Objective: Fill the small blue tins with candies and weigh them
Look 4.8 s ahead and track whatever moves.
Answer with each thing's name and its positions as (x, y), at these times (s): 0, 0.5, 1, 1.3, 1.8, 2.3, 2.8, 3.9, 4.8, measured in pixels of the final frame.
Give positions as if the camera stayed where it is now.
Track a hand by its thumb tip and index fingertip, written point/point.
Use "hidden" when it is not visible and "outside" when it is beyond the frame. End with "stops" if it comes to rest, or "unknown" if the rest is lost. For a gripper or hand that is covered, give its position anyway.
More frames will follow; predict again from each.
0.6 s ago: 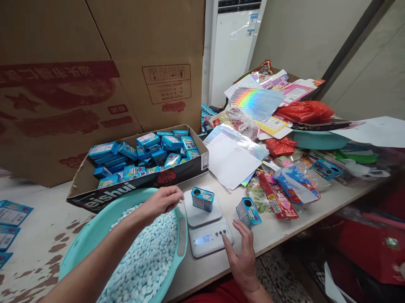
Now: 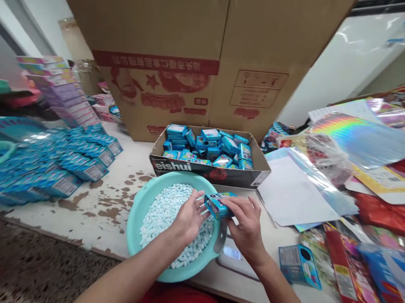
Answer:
small blue tin: (218, 206) (213, 209) (250, 207) (245, 215) (246, 214) stops
left hand: (194, 190)/(203, 191) (199, 198)/(200, 196) (185, 193)/(188, 197) (190, 201)/(192, 206) (190, 195)/(190, 202) (208, 185)/(203, 197) (255, 168)/(248, 182) (265, 175)/(254, 185) (245, 203)/(243, 204)
right hand: (232, 212)/(222, 204) (226, 212)/(218, 204) (248, 211)/(255, 206) (244, 215)/(249, 211) (258, 255)/(269, 248) (241, 270)/(250, 263) (242, 268)/(253, 263) unknown

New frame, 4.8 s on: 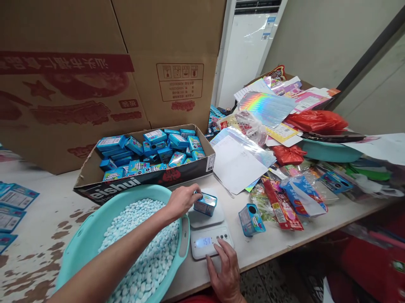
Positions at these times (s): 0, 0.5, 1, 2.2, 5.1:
small blue tin: (205, 205) (172, 181) hidden (49, 240) (49, 240)
small blue tin: (251, 220) (251, 220) (224, 203) (142, 244) (156, 227)
left hand: (200, 195)/(200, 196) (160, 191)/(159, 189) unknown
right hand: (212, 255)/(214, 245) (230, 241)/(256, 238) (219, 205)/(228, 198) (135, 251)/(137, 235) (146, 240)/(155, 218)

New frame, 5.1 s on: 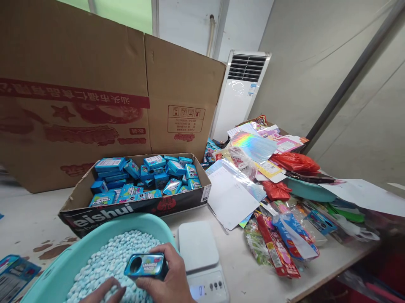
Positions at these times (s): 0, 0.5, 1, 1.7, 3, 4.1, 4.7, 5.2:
small blue tin: (146, 267) (123, 288) (124, 285) (125, 285) (198, 237) (204, 238) stops
right hand: (134, 285)/(148, 255) outside/(115, 280) outside/(117, 275) outside/(120, 277) (196, 239)/(204, 228) (229, 258)/(233, 251) (227, 258)/(230, 253) (221, 249)/(227, 240)

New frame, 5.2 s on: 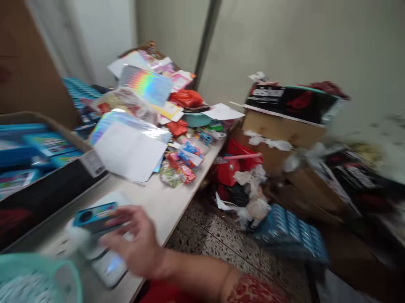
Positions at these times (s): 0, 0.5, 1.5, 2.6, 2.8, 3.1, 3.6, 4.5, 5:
small blue tin: (98, 219) (98, 219) (98, 219) outside outside (47, 283) (87, 235) stops
small blue tin: hidden (133, 239) (158, 213) (158, 213) (158, 213) (158, 213) (158, 213) outside outside
right hand: (106, 229)/(119, 210) (133, 239)/(143, 207) (126, 229)/(143, 201) outside outside (35, 299)/(55, 259) (97, 236)/(106, 207) outside unknown

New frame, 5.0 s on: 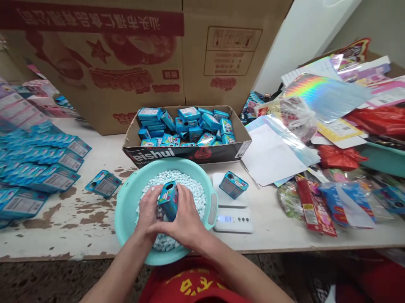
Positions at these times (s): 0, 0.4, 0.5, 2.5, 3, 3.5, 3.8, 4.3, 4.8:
small blue tin: (168, 201) (181, 199) (178, 202) (192, 189) (180, 198) stops
handful of pale blue candies: (155, 196) (151, 187) (155, 189) hidden (152, 193) (158, 193) (160, 190) (165, 191) (162, 189)
left hand: (165, 186)/(162, 187) (154, 170)/(154, 175) (154, 167)/(153, 173) (190, 229)/(191, 216) (161, 182)/(158, 182) (157, 172)/(156, 178) (163, 171)/(160, 177) (170, 170)/(166, 176) (167, 169)/(162, 177)
right hand: (154, 222)/(174, 183) (178, 205)/(181, 193) (175, 208)/(176, 195) (190, 191)/(196, 180) (178, 204)/(181, 193) (174, 208)/(178, 197) (175, 207)/(179, 195) (175, 206)/(179, 194) (178, 207)/(184, 195)

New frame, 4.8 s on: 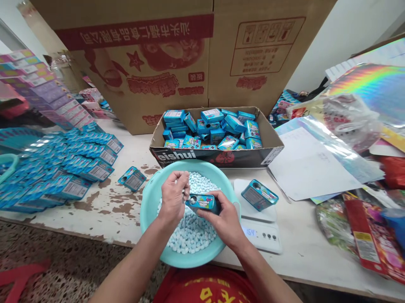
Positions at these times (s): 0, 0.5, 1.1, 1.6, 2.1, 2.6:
small blue tin: (259, 195) (259, 195) (259, 195) (262, 196) (234, 175) (217, 194)
small blue tin: (202, 203) (205, 202) (247, 212) (319, 229) (270, 194) (271, 193)
left hand: (191, 172)/(186, 179) (195, 189)/(191, 190) (189, 206)/(191, 201) (258, 194)/(270, 185) (238, 174)/(238, 161) (192, 177)/(204, 178)
right hand: (200, 211)/(206, 199) (196, 211)/(205, 197) (239, 222)/(246, 206) (319, 229)/(330, 223) (268, 193)/(281, 187) (217, 203)/(218, 189)

